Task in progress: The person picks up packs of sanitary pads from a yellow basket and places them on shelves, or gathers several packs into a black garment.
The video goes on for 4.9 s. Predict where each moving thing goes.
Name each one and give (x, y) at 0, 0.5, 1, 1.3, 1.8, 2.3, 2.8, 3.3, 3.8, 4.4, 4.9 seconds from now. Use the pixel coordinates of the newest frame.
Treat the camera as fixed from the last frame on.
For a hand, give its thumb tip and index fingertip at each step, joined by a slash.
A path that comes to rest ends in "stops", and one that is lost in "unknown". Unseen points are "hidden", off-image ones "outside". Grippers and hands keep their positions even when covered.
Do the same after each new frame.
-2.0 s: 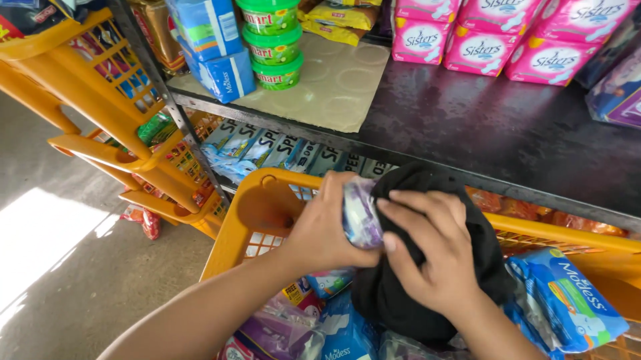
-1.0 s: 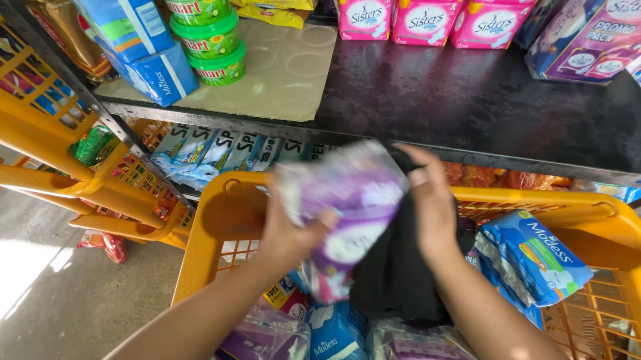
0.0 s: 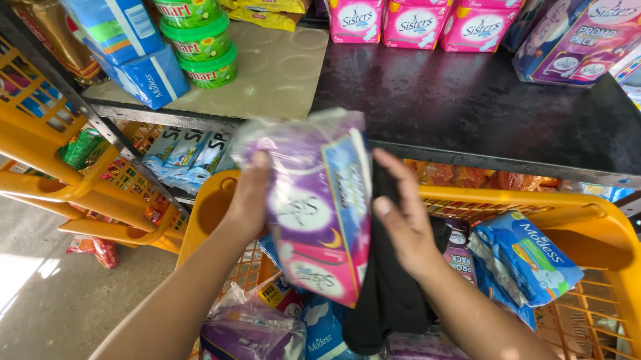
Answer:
purple and pink Sisters promo pack of sanitary pads: (312, 208) (353, 244) (320, 260) (314, 261) (316, 259) (326, 252) (322, 239) (331, 251) (305, 244) (340, 206) (338, 225)
black cloth garment: (389, 265) (406, 253) (383, 264) (384, 263) (382, 260) (385, 257) (394, 252) (400, 268) (403, 260) (420, 237) (412, 242)
left hand: (272, 157)/(266, 145) (336, 293)/(329, 173) (300, 250)/(335, 180) (292, 248)/(337, 185) (301, 233)/(304, 185) (346, 294)/(326, 186) (303, 217)/(310, 181) (298, 218)/(305, 217) (227, 207)/(240, 204) (255, 218)/(264, 152) (331, 267)/(277, 167)
right hand: (378, 201)/(379, 152) (394, 214)/(374, 170) (351, 238)/(340, 211) (347, 247)/(339, 224) (339, 239)/(340, 210) (347, 239)/(339, 208) (397, 190)/(391, 183) (372, 202)/(355, 192) (381, 207)/(367, 178) (443, 162)/(434, 145) (422, 190)/(419, 171)

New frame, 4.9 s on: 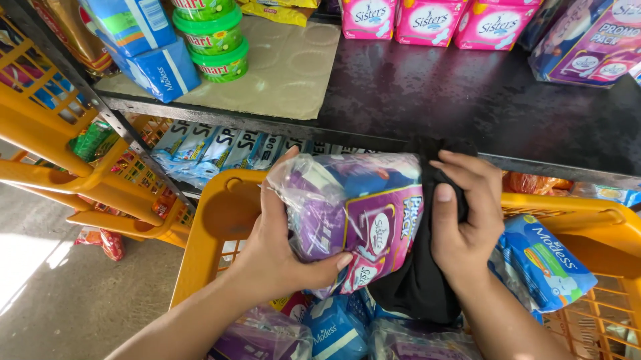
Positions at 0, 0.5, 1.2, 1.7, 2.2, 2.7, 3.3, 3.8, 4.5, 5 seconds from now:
purple and pink Sisters promo pack of sanitary pads: (353, 220) (379, 190) (369, 219) (365, 218) (371, 217) (357, 198) (374, 169) (365, 204) stops
black cloth garment: (429, 240) (465, 242) (448, 241) (444, 242) (447, 239) (422, 251) (414, 253) (422, 237) (415, 235) (419, 240)
left hand: (344, 262)/(292, 159) (336, 253)/(328, 194) (291, 270)/(305, 221) (267, 166)/(275, 180) (332, 276)/(332, 201) (325, 250)/(320, 169) (329, 255)/(337, 177) (334, 239)/(327, 174) (304, 208)/(333, 173) (323, 205)/(327, 170)
right hand: (441, 187)/(439, 167) (512, 274)/(510, 219) (440, 174)/(443, 156) (435, 162)/(436, 154) (438, 159)/(441, 150) (361, 231)/(357, 211) (332, 245)/(329, 212) (401, 169)/(416, 140) (374, 184)/(385, 142) (376, 189)/(389, 146)

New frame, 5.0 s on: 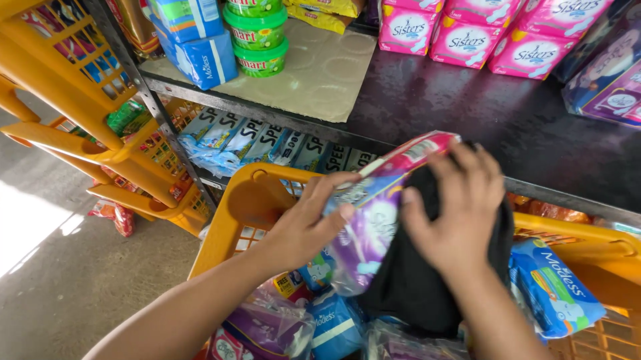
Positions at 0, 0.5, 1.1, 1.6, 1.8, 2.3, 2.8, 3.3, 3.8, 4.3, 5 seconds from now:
purple and pink Sisters promo pack of sanitary pads: (386, 210) (377, 206) (365, 196) (365, 200) (390, 167) (366, 198) (371, 202) (373, 202) (370, 202) (382, 203) (395, 162)
black cloth garment: (441, 252) (437, 248) (432, 247) (432, 245) (423, 256) (436, 245) (431, 244) (434, 246) (429, 248) (437, 246) (430, 254)
left hand: (349, 207)/(354, 174) (331, 193)/(349, 169) (351, 215)/(351, 173) (341, 206)/(349, 172) (342, 209)/(353, 171) (344, 202)/(351, 170) (344, 204)/(352, 170) (347, 203)/(354, 170) (367, 256)/(353, 168) (367, 256)/(359, 176) (355, 254)/(362, 182)
right hand: (401, 198)/(420, 157) (402, 196)/(427, 144) (364, 221)/(384, 164) (366, 222)/(391, 167) (338, 262)/(349, 200) (364, 228)/(384, 169) (383, 209)/(408, 153) (384, 207)/(416, 148) (387, 205)/(422, 147) (405, 194)/(435, 140) (353, 243)/(354, 197)

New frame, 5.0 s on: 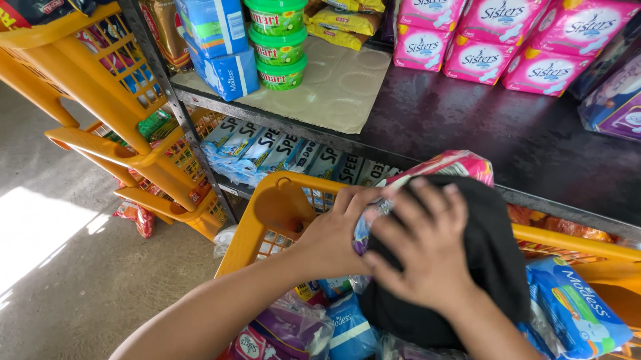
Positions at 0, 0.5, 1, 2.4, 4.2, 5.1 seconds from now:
purple and pink Sisters promo pack of sanitary pads: (416, 175) (399, 212) (404, 214) (405, 204) (405, 211) (431, 203)
left hand: (373, 262)/(382, 192) (384, 259)/(384, 190) (385, 255)/(382, 186) (374, 254)/(385, 204) (315, 197)/(319, 213) (354, 200)/(374, 189)
right hand: (372, 250)/(376, 206) (412, 212)/(435, 169) (428, 202)/(454, 161) (391, 238)/(408, 190) (450, 205)/(461, 173) (344, 274)/(330, 250)

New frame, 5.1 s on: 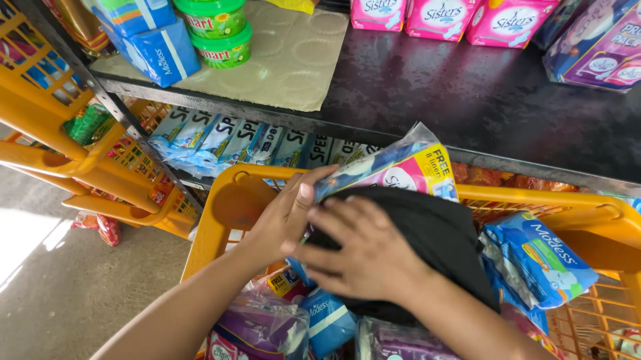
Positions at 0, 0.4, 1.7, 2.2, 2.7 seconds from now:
purple and pink Sisters promo pack of sanitary pads: (391, 178) (341, 223) (363, 220) (369, 248) (349, 215)
black cloth garment: (411, 250) (437, 247) (552, 226) (427, 258) (421, 246)
left hand: (306, 186)/(331, 169) (353, 248)/(340, 177) (338, 249)/(340, 191) (377, 288)/(374, 201) (353, 249)/(333, 185)
right hand: (307, 266)/(287, 243) (363, 219)/(364, 169) outside (398, 189)/(404, 140) (395, 183)/(401, 138)

